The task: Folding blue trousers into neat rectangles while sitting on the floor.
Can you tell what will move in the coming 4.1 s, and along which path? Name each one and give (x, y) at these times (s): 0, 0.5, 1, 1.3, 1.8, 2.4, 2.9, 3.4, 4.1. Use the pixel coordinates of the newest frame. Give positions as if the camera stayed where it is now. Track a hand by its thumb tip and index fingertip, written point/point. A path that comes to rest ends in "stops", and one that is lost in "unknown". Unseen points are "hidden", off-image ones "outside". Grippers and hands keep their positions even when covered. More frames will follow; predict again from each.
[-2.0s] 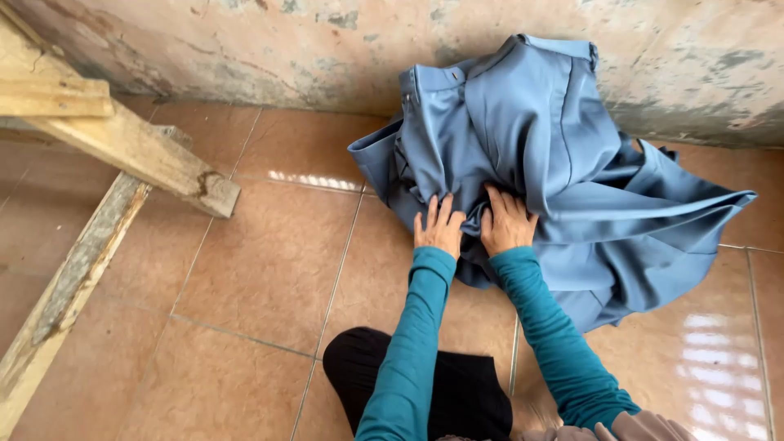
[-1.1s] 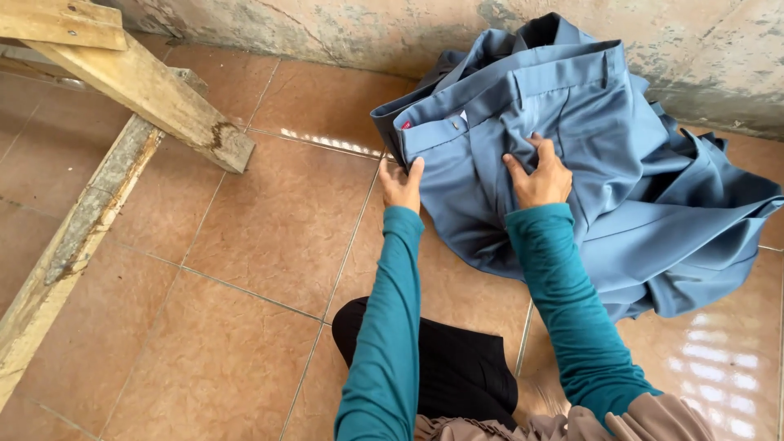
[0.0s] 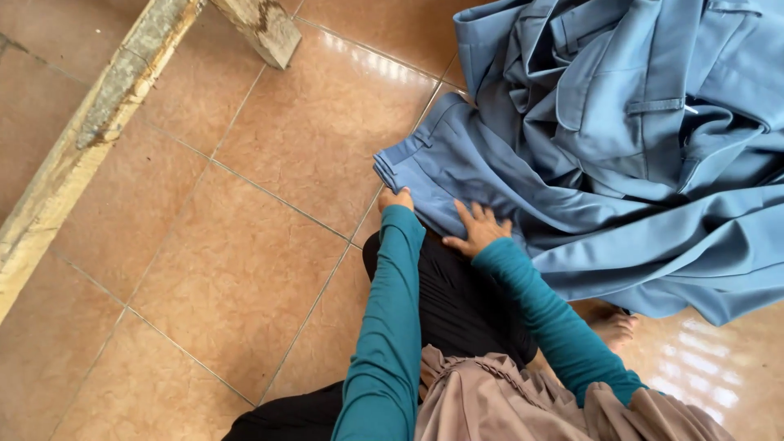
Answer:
blue trousers: (527, 214) (495, 196) (420, 251) (383, 280) (375, 284) (324, 343) (308, 346) (297, 351) (305, 346)
left hand: (409, 188)/(397, 187) (361, 219)/(351, 223) (284, 347)/(282, 359) (256, 411)/(243, 429) (353, 316)/(340, 302) (267, 408)/(249, 405) (357, 337)/(352, 320) (329, 324)/(322, 303) (341, 325)/(323, 313)
right hand: (445, 240)/(457, 203) (430, 242)/(412, 205) (355, 335)/(325, 308) (374, 361)/(336, 347) (391, 334)/(355, 324) (386, 340)/(353, 336) (404, 268)/(390, 266) (390, 233)/(381, 233) (429, 245)/(420, 236)

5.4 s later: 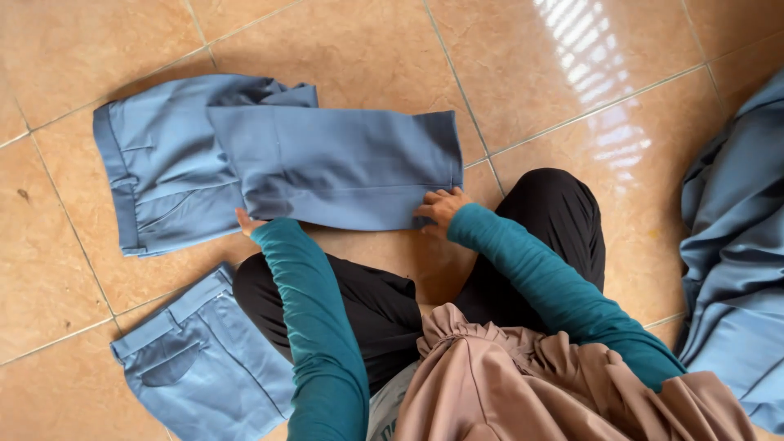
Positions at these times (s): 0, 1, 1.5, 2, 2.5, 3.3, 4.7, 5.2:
blue trousers: (282, 159) (283, 160) (305, 156) (304, 164) (315, 161) (313, 156) (293, 166) (293, 166)
left hand: (251, 176)/(267, 169) (270, 179)/(278, 202) (298, 191)/(309, 208) (328, 123)/(332, 111) (309, 125)/(304, 113) (299, 111)/(295, 111) (360, 145)/(350, 119) (381, 132)/(370, 104)
right hand: (424, 231)/(421, 215) (467, 156)/(491, 133) (489, 144)/(501, 137) (486, 124)/(483, 96) (490, 126)/(494, 106) (486, 119)/(496, 90) (470, 134)/(487, 109) (448, 137)/(459, 108)

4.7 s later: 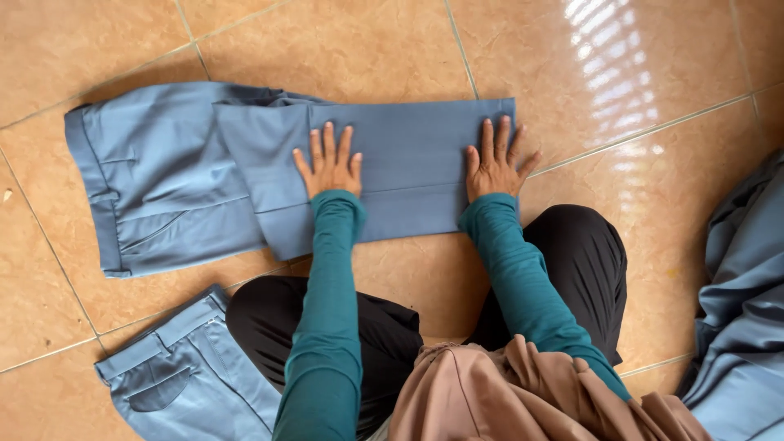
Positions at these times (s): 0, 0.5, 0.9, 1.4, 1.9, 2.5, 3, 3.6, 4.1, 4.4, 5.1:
blue trousers: (288, 178) (288, 178) (288, 178) (289, 197) (307, 186) (295, 276) (322, 249) (319, 197) (316, 190) stops
left hand: (358, 156)/(348, 129) (379, 142)/(368, 114) (456, 209)/(449, 180) (393, 203)/(371, 179) (396, 194)/(372, 174) (538, 197)/(518, 169) (551, 146)/(543, 128) (385, 199)/(362, 187) (402, 190)/(382, 167) (404, 188)/(384, 164) (392, 192)/(375, 168)
right hand: (470, 148)/(487, 122) (447, 150)/(459, 120) (458, 151)/(471, 121) (503, 156)/(534, 130) (525, 162)/(543, 152) (763, 231)/(732, 195) (678, 121)/(694, 66) (499, 170)/(504, 157) (444, 171)/(444, 152) (438, 184)/(435, 157) (418, 141)/(415, 109)

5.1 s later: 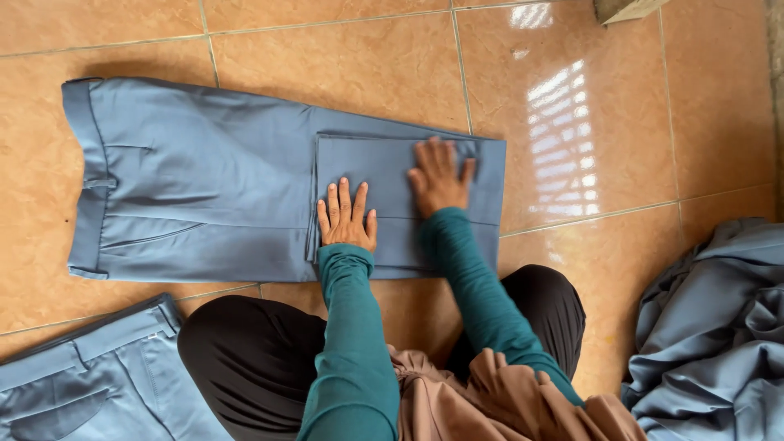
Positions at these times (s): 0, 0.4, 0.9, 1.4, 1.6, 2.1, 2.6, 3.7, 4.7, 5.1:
blue trousers: (282, 186) (282, 186) (282, 186) (282, 186) (282, 186) (282, 186) (300, 169) (390, 208) (399, 190) (409, 190)
left hand: (373, 211)/(364, 184) (374, 210)/(365, 182) (374, 212)/(364, 186) (373, 210)/(362, 183) (373, 209)/(363, 184) (376, 209)/(366, 183) (374, 222)/(358, 192) (450, 278)/(446, 280) (354, 209)/(348, 207) (337, 231)/(323, 225)
right hand: (410, 172)/(417, 144) (424, 168)/(444, 141) (460, 202)/(484, 183) (469, 209)/(490, 192) (417, 224)/(429, 201) (469, 211)/(487, 192) (493, 219)/(520, 191) (421, 209)/(431, 171) (453, 237)/(458, 211) (458, 238)/(459, 212)

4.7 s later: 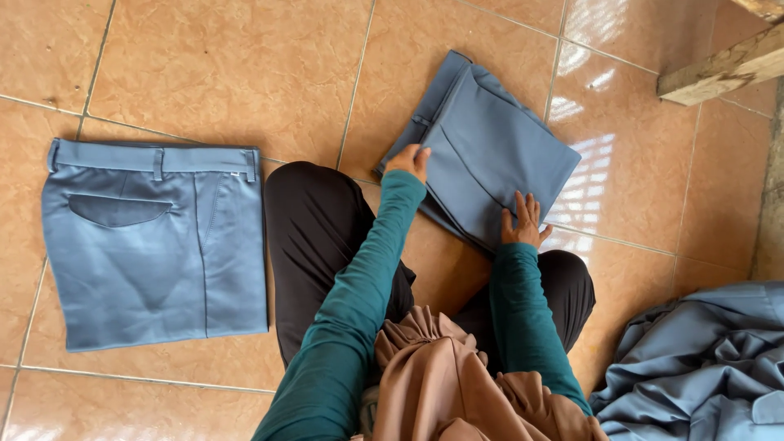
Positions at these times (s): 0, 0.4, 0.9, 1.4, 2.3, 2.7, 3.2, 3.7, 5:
blue trousers: (480, 149) (485, 155) (496, 147) (496, 147) (496, 147) (496, 147) (496, 147) (496, 147) (487, 176)
left hand: (431, 152)/(420, 152) (398, 171)/(390, 159) (466, 188)/(466, 163) (459, 180)/(462, 155) (457, 170)/(464, 145) (462, 164)/(466, 138) (456, 164)/(459, 139) (456, 166)/(457, 142) (400, 185)/(371, 153)
right hand: (504, 211)/(517, 191) (503, 217)/(513, 195) (455, 204)/(469, 180) (479, 175)/(499, 152) (523, 130)/(545, 114) (470, 131)/(499, 110) (491, 177)/(519, 163) (514, 202)/(535, 203) (498, 239)/(523, 220)

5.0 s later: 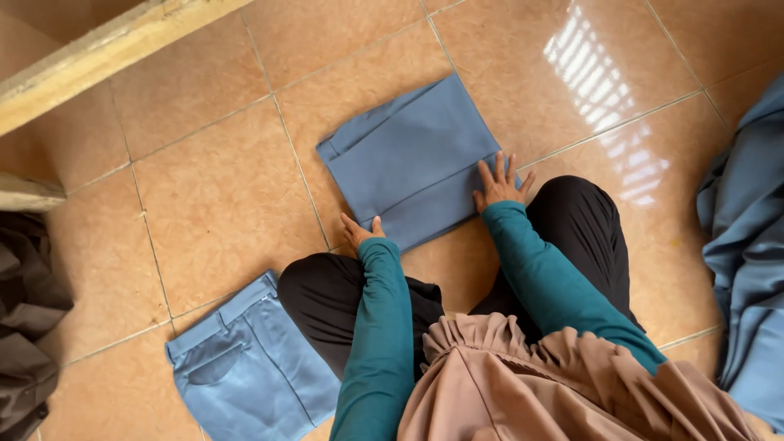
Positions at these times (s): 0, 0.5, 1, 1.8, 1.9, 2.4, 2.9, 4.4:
blue trousers: (414, 163) (414, 174) (361, 206) (425, 149) (424, 149) (426, 154) (425, 147) (423, 137)
left hand: (377, 216)/(339, 214) (376, 218)/(364, 225) (368, 185)/(340, 190) (376, 208)/(358, 215) (381, 210)/(345, 214) (350, 206)/(347, 198) (344, 196)/(342, 196) (410, 164)/(400, 143)
right hand: (476, 194)/(482, 163) (468, 233)/(461, 180) (441, 223)/(436, 216) (480, 202)/(504, 167) (484, 204)/(502, 167) (496, 175)/(502, 175) (506, 168)/(511, 171) (454, 144)/(467, 119)

